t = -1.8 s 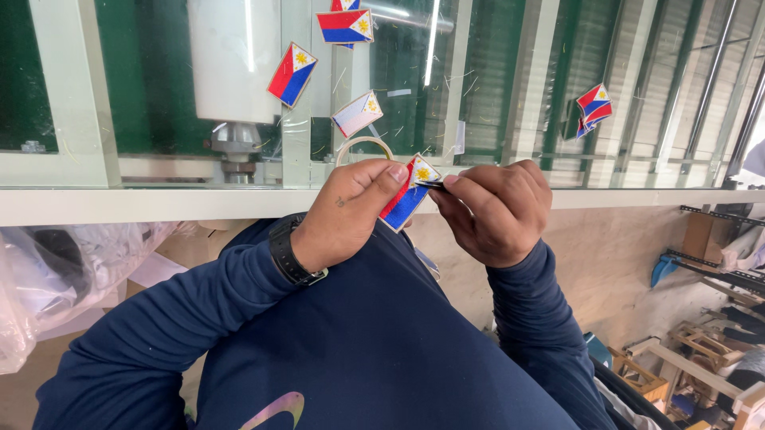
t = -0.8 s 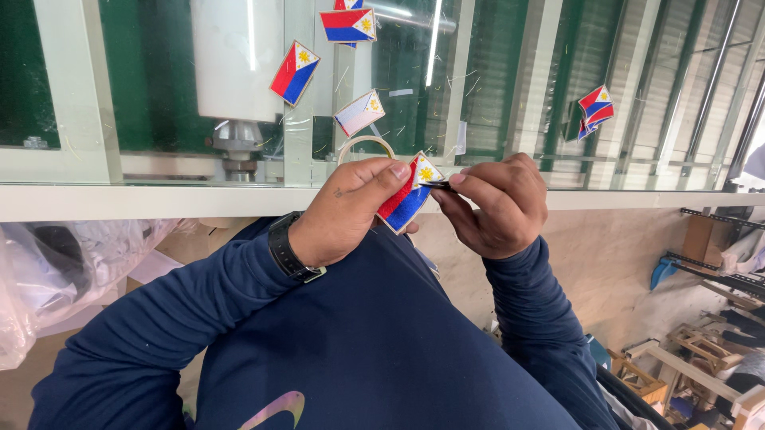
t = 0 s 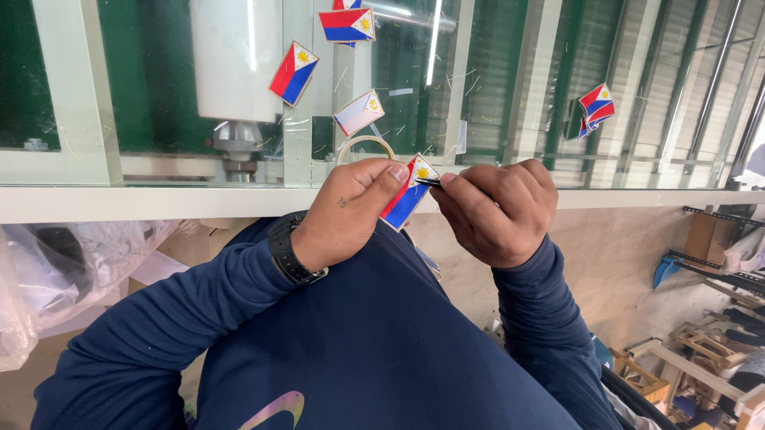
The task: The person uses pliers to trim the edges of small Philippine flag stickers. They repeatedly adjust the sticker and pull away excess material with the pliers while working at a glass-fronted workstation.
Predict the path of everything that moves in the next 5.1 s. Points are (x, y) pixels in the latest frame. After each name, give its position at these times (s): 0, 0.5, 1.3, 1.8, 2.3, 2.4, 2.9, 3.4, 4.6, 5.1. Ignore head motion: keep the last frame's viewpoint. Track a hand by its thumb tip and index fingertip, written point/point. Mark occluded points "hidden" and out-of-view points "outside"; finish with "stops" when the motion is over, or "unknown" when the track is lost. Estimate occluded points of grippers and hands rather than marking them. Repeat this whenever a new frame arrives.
Philippine flag patch: (409, 192) (411, 195) (410, 190) (412, 189) (387, 167) (383, 160) (361, 167) (359, 145) (368, 169) (375, 192)
small blue-handled cutting pliers: (434, 183) (439, 190) (429, 186) (439, 178) (503, 103) (454, 153) (434, 140) (418, 151) (433, 159) (418, 163)
left hand: (399, 167)/(420, 183) (401, 168)/(424, 187) (403, 167)/(420, 174) (404, 166)/(423, 174) (383, 149)/(390, 154) (376, 145)/(387, 146) (356, 143)/(361, 151) (340, 154)/(355, 120) (355, 170)/(367, 159) (360, 185)/(376, 167)
right hand: (430, 183)/(448, 180) (427, 193)/(456, 189) (427, 193)/(445, 176) (438, 179)/(455, 168) (471, 112)/(471, 73) (419, 157)/(437, 95) (439, 132)/(402, 114) (376, 162)/(381, 149) (412, 169)/(432, 135) (399, 170)/(422, 139)

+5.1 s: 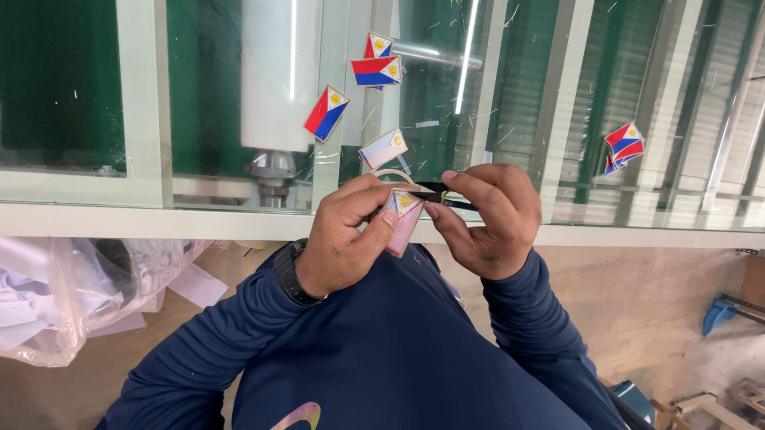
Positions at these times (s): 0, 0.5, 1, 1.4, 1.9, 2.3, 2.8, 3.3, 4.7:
Philippine flag patch: (403, 220) (400, 225) (403, 230) (405, 225) (407, 231) (409, 232) (413, 221) (420, 212) (419, 195)
small blue-handled cutting pliers: (445, 195) (438, 196) (438, 198) (445, 197) (441, 205) (440, 206) (457, 198) (478, 173) (477, 197)
left hand: (390, 212)/(405, 197) (388, 211)/(406, 202) (392, 215)/(409, 207) (397, 211)/(414, 209) (405, 212)/(417, 210) (407, 216)/(417, 213) (420, 225)/(421, 212) (420, 213)/(417, 212) (387, 146)/(391, 149)
right hand: (427, 200)/(450, 174) (427, 203)/(447, 180) (426, 209)/(443, 180) (437, 204)/(454, 184) (439, 221)/(445, 190) (441, 219)/(448, 195) (436, 232)/(443, 188) (464, 174)/(459, 190) (446, 199)/(448, 206)

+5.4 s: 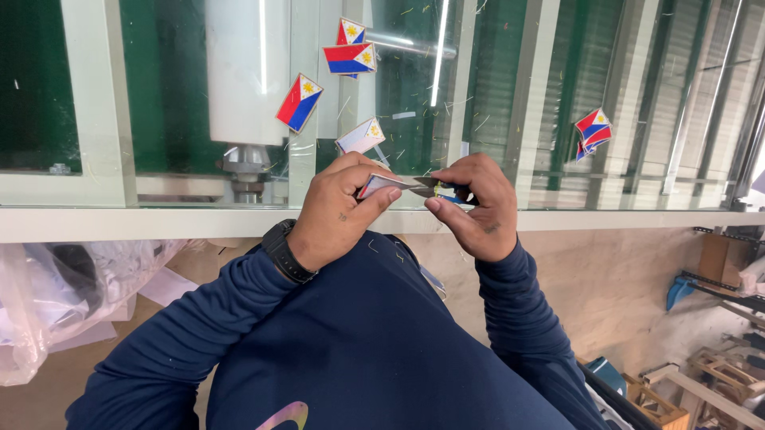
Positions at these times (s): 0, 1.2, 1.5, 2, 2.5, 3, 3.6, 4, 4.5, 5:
Philippine flag patch: (387, 185) (390, 183) (384, 179) (312, 165) (326, 197) (338, 200) (331, 192) (345, 197) (347, 202) (351, 204)
small blue-handled cutting pliers: (440, 190) (454, 173) (458, 168) (430, 171) (380, 182) (402, 165) (434, 173) (417, 198) (404, 198) (403, 200)
left hand: (394, 192)/(395, 182) (390, 193)/(399, 181) (370, 188)/(383, 191) (310, 169)/(307, 146) (327, 204)/(315, 156) (344, 204)/(328, 149) (338, 191)/(320, 158) (350, 203)/(340, 165) (355, 207)/(347, 170) (360, 211)/(353, 172)
right hand: (431, 202)/(440, 177) (458, 164)/(450, 155) (468, 167)/(437, 167) (414, 172)/(403, 171) (351, 202)/(349, 189) (379, 177)/(373, 171) (418, 179)/(408, 175) (406, 211)/(411, 188) (395, 210)/(397, 186) (392, 213)/(396, 190)

